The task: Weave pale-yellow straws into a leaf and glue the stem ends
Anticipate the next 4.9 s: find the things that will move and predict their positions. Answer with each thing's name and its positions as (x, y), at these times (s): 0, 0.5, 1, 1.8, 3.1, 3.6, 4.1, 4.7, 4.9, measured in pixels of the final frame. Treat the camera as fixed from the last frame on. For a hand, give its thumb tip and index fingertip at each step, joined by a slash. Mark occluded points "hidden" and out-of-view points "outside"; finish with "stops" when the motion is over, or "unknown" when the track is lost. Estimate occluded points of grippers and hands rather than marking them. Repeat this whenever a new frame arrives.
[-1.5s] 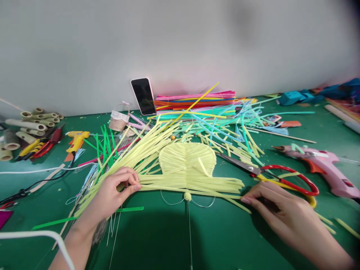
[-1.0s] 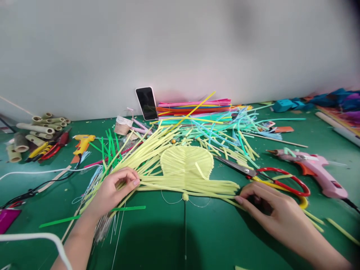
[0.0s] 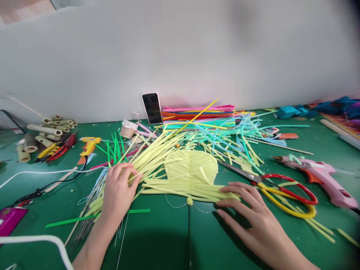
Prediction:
single pale-yellow straw: hidden (187, 192) (243, 199) (286, 175) (284, 190) hidden hidden (249, 203) (237, 205)
left hand: (140, 174)/(137, 176) (158, 189)/(162, 190) (169, 197)/(178, 194) (192, 217)/(197, 201) (179, 203)/(187, 196) (179, 200)/(184, 195) (180, 202)/(185, 198) (175, 194)/(179, 191) (175, 193)/(177, 198)
right hand: (222, 212)/(219, 206) (219, 218)/(213, 204) (249, 199)/(241, 199) (315, 180)/(305, 177) (313, 185)/(302, 186) unknown

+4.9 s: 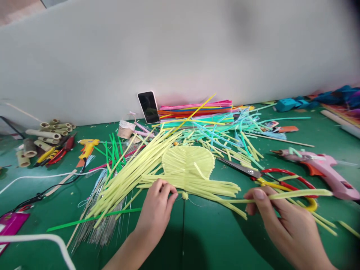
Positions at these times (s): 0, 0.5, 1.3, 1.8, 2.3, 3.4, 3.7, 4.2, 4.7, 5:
single pale-yellow straw: (236, 201) (217, 198) (190, 192) (185, 201) (184, 205) (185, 211) (185, 202) (187, 188) hidden hidden
left hand: (174, 192)/(176, 196) (162, 185)/(166, 177) (161, 189)/(167, 185) (176, 209)/(185, 204) (179, 214)/(188, 211) (180, 220)/(184, 211) (171, 212)/(178, 212) (154, 186)/(157, 185) (149, 185)/(149, 189) (147, 185)/(146, 189)
right hand: (254, 194)/(251, 209) (235, 200)/(232, 196) (236, 205)/(230, 198) (197, 211)/(190, 208) (193, 220)/(184, 215) (192, 221)/(185, 220) (195, 204)/(191, 204) (223, 171)/(226, 176) (239, 186)/(244, 190) (241, 188)/(246, 196)

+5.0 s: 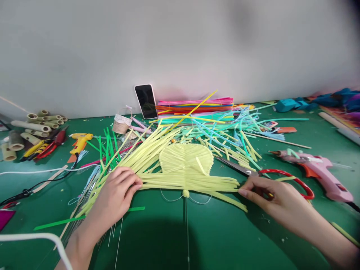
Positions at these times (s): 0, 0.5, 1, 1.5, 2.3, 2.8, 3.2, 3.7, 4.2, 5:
left hand: (142, 184)/(141, 187) (140, 183)/(140, 187) (149, 187)/(152, 176) (174, 204)/(180, 193) (170, 201)/(172, 195) (170, 202)/(177, 188) (175, 206)/(178, 193) (173, 205)/(168, 193) (164, 195)/(164, 184) (185, 218)/(169, 179)
right hand: (238, 189)/(243, 196) (238, 189)/(243, 197) (230, 190)/(227, 179) (206, 207)/(195, 198) (206, 207)/(195, 197) (205, 208)/(193, 194) (204, 208)/(194, 197) (204, 207)/(194, 196) (203, 207)/(194, 194) (190, 225)/(206, 182)

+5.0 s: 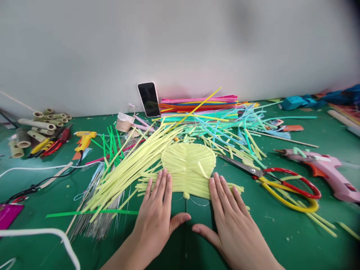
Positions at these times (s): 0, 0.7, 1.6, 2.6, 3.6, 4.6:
left hand: (189, 215)/(172, 177) (186, 213)/(168, 176) (186, 214)/(166, 175) (169, 195)/(169, 174) (165, 194)/(170, 185) (152, 178)/(155, 167)
right hand: (193, 222)/(210, 180) (193, 223)/(214, 180) (194, 222)/(212, 181) (199, 211)/(213, 176) (208, 218)/(197, 207) (196, 215)/(196, 183)

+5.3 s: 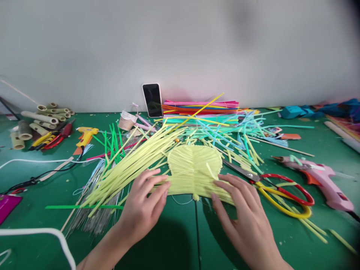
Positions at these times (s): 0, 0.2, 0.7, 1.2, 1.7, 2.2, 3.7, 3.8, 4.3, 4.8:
pale-yellow woven leaf: (195, 171) (195, 171) (187, 176) (177, 166) (178, 147) (201, 170) (207, 214) (207, 214) (205, 216) (205, 213)
left hand: (162, 190)/(172, 183) (168, 197)/(176, 193) (183, 215)/(175, 206) (163, 199)/(164, 197) (158, 188)/(168, 190) (178, 204)/(183, 207) (188, 218)/(186, 197) (185, 215)/(184, 200) (181, 206)/(182, 195) (172, 195)/(175, 187)
right hand: (215, 198)/(214, 184) (217, 187)/(222, 172) (233, 177)/(227, 165) (276, 174)/(245, 158) (239, 183)/(221, 168) (235, 181)/(216, 174) (214, 198)/(207, 185) (214, 198)/(208, 185) (209, 202)/(205, 191) (211, 200)/(206, 187)

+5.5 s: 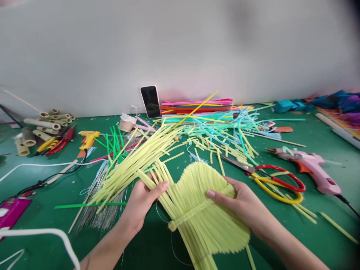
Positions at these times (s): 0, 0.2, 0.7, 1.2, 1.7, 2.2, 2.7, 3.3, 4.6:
pale-yellow woven leaf: (202, 205) (202, 205) (203, 203) (204, 204) (202, 203) (205, 199) (205, 175) (202, 176) (199, 179)
left hand: (169, 180)/(169, 176) (168, 180)/(170, 177) (159, 174)/(159, 176) (167, 185)/(165, 181) (159, 177)/(156, 181) (133, 160)/(147, 161) (165, 180)/(174, 180) (181, 208)/(177, 198) (182, 209)/(182, 197)
right hand: (206, 191)/(204, 184) (206, 191)/(204, 184) (208, 187)/(205, 183) (208, 188)/(204, 182) (208, 188)/(204, 182) (214, 182)/(207, 175) (220, 173)/(213, 167) (218, 175)/(211, 168) (215, 178)/(209, 169)

